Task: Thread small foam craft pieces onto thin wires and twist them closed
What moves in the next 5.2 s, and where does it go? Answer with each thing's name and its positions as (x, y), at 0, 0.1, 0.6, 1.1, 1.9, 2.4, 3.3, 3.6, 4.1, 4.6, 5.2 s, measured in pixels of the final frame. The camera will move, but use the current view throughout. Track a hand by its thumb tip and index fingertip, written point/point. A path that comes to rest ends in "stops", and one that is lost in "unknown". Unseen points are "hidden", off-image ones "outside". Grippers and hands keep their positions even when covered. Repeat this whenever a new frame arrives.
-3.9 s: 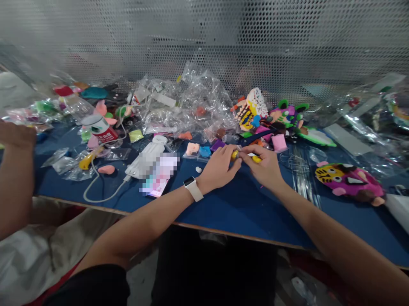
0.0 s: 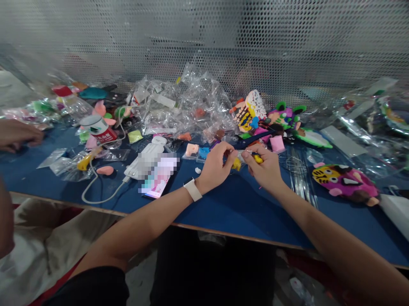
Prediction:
small clear bag of yellow clay: (236, 162) (237, 162) (240, 159) (237, 168) (233, 168) (234, 167) (232, 162) (232, 162) (233, 158) (236, 146) (225, 151)
yellow clay lump: (258, 159) (258, 159) (263, 156) (260, 159) (255, 160) (255, 160) (258, 158) (259, 157) (253, 158) (260, 144) (253, 149)
left hand: (238, 150)/(234, 156) (238, 150)/(233, 155) (236, 148)/(232, 155) (221, 172)/(219, 171) (173, 175)/(163, 155) (172, 169)/(162, 153) (200, 168)/(202, 168) (198, 167)/(202, 166) (231, 162)/(229, 157) (233, 151)/(235, 145) (233, 150)/(229, 155)
right hand: (241, 153)/(245, 157) (241, 152)/(245, 156) (247, 148)/(250, 151) (243, 156)/(246, 159) (238, 158)/(241, 161) (236, 158)/(240, 160) (247, 146)/(250, 167) (263, 137)/(257, 161) (242, 158)/(245, 159) (254, 147)/(249, 140) (244, 153)/(240, 140)

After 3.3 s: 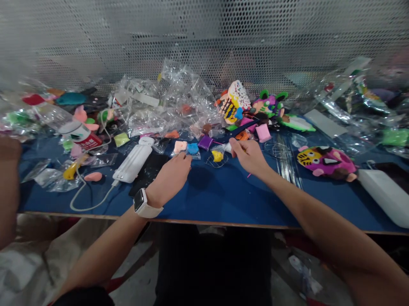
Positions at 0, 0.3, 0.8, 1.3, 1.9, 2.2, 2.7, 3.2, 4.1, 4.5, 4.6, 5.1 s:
small clear bag of yellow clay: (218, 155) (218, 155) (219, 151) (219, 140) (209, 146) (212, 148) (223, 146) (221, 150) (218, 140) (219, 143) (220, 143) (218, 148)
yellow clay lump: (241, 149) (242, 148) (239, 150) (244, 136) (236, 141) (239, 149) (237, 152) (242, 151) (231, 147) (229, 152) (231, 153) (238, 154)
left hand: (188, 165)/(191, 165) (186, 164)/(191, 162) (219, 156)/(217, 151) (218, 144)/(220, 139) (218, 144)/(215, 149) (222, 146)/(217, 143) (225, 149)/(222, 154) (217, 153)/(218, 157) (214, 151)/(215, 155) (215, 151)/(225, 135) (217, 150)/(226, 136) (223, 150)/(229, 142)
right hand: (230, 138)/(236, 159) (244, 128)/(241, 152) (229, 151)/(232, 151) (239, 138)/(233, 132) (228, 146)/(224, 134) (223, 147)/(224, 152) (220, 152)/(226, 156) (229, 149)/(226, 152) (225, 154)/(219, 145) (226, 158)/(217, 149) (226, 157)/(217, 149) (228, 145)/(222, 150)

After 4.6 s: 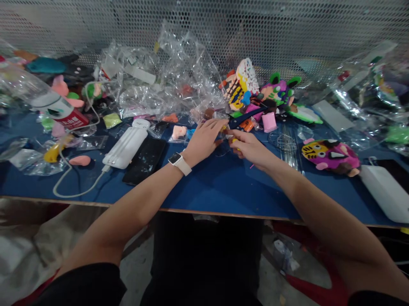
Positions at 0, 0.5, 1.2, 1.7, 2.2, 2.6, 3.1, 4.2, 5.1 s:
small clear bag of yellow clay: (224, 130) (222, 135) (220, 139) (220, 145) (220, 143) (221, 146) (220, 150) (227, 136) (226, 145)
yellow clay lump: (235, 142) (243, 142) (244, 132) (239, 137) (231, 140) (224, 145) (222, 151) hidden hidden
left hand: (218, 138)/(230, 123) (226, 138)/(233, 129) (238, 147)/(231, 124) (238, 158)/(234, 125) (237, 155)/(232, 125) (238, 157)/(233, 126) (236, 160)/(236, 127) (231, 144)/(233, 130) (230, 147)/(234, 144)
right hand: (229, 145)/(219, 137) (233, 132)/(225, 138) (231, 136)/(235, 126) (235, 144)/(224, 133) (232, 144)/(227, 133) (230, 145)/(226, 146) (227, 150)/(223, 148) (229, 140)/(235, 131) (224, 144)/(232, 142)

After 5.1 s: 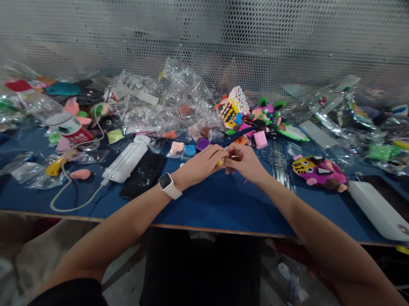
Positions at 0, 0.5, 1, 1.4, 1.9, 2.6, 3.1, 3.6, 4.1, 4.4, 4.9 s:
small clear bag of yellow clay: (220, 162) (212, 151) (209, 152) (211, 154) (213, 156) (214, 154) (216, 157) (219, 160) (217, 153) stops
left hand: (224, 163)/(228, 160) (218, 156)/(215, 147) (217, 154)/(214, 149) (224, 155)/(217, 155) (228, 160)/(221, 160) (228, 157)/(221, 153) (236, 165)/(224, 164) (229, 164)/(225, 160) (224, 152)/(222, 151) (223, 156)/(220, 150) (221, 151)/(220, 151)
right hand: (218, 161)/(226, 158) (217, 161)/(216, 153) (213, 171)/(209, 155) (216, 163)/(216, 156) (221, 163)/(221, 156) (224, 160)/(219, 154) (218, 171)/(217, 159) (238, 153)/(231, 153) (231, 147)/(232, 153) (224, 154)/(222, 153) (222, 155)/(223, 155)

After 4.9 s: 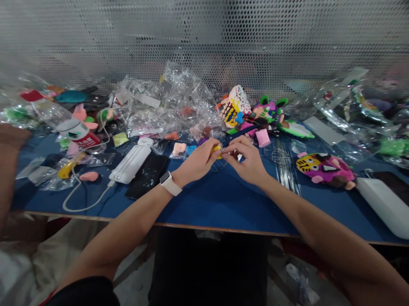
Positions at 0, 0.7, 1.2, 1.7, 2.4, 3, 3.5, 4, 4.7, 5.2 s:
small clear bag of yellow clay: (218, 152) (220, 155) (219, 156) (220, 156) (218, 150) (207, 141) (202, 138) (199, 137) stops
wing-shaped wire frame: (280, 156) (280, 156) (280, 156) (280, 156) (280, 156) (280, 156) (280, 156) (280, 156) (277, 159) (228, 190)
left hand: (222, 151)/(221, 151) (222, 151)/(222, 149) (221, 151)/(221, 152) (223, 154)/(226, 149) (221, 149)/(220, 143) (215, 144)/(214, 136) (198, 138)/(203, 134) (223, 165)/(222, 159) (222, 152)/(223, 150) (216, 147)/(220, 145)
right hand: (223, 155)/(224, 155) (220, 165)/(220, 159) (220, 168)/(221, 164) (223, 158)/(224, 160) (228, 153)/(229, 156) (236, 143)/(242, 144) (259, 124)/(261, 129) (265, 156)/(267, 149) (267, 161)/(270, 157) (231, 189)/(234, 187)

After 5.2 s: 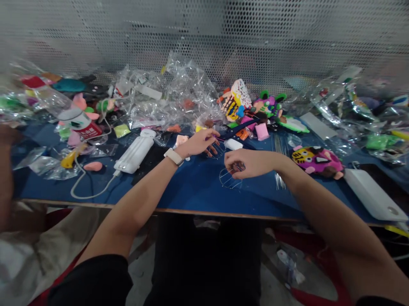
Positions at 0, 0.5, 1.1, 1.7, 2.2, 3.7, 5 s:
wing-shaped wire frame: (216, 149) (213, 149) (216, 143) (214, 133) (214, 137) (216, 130) (221, 132)
wing-shaped wire frame: (231, 177) (228, 177) (228, 177) (231, 173) (233, 142) (247, 136) (243, 135)
left hand: (217, 139)/(221, 137) (217, 140)/(221, 136) (215, 134)/(217, 126) (215, 126)/(214, 112) (220, 134)/(219, 128) (226, 140)/(223, 127) (230, 142)/(222, 130)
right hand: (232, 177)/(234, 176) (225, 168)/(222, 164) (222, 167)/(220, 165) (225, 171)/(224, 164) (236, 134)/(237, 131) (252, 133)/(253, 134) (239, 131)/(245, 131)

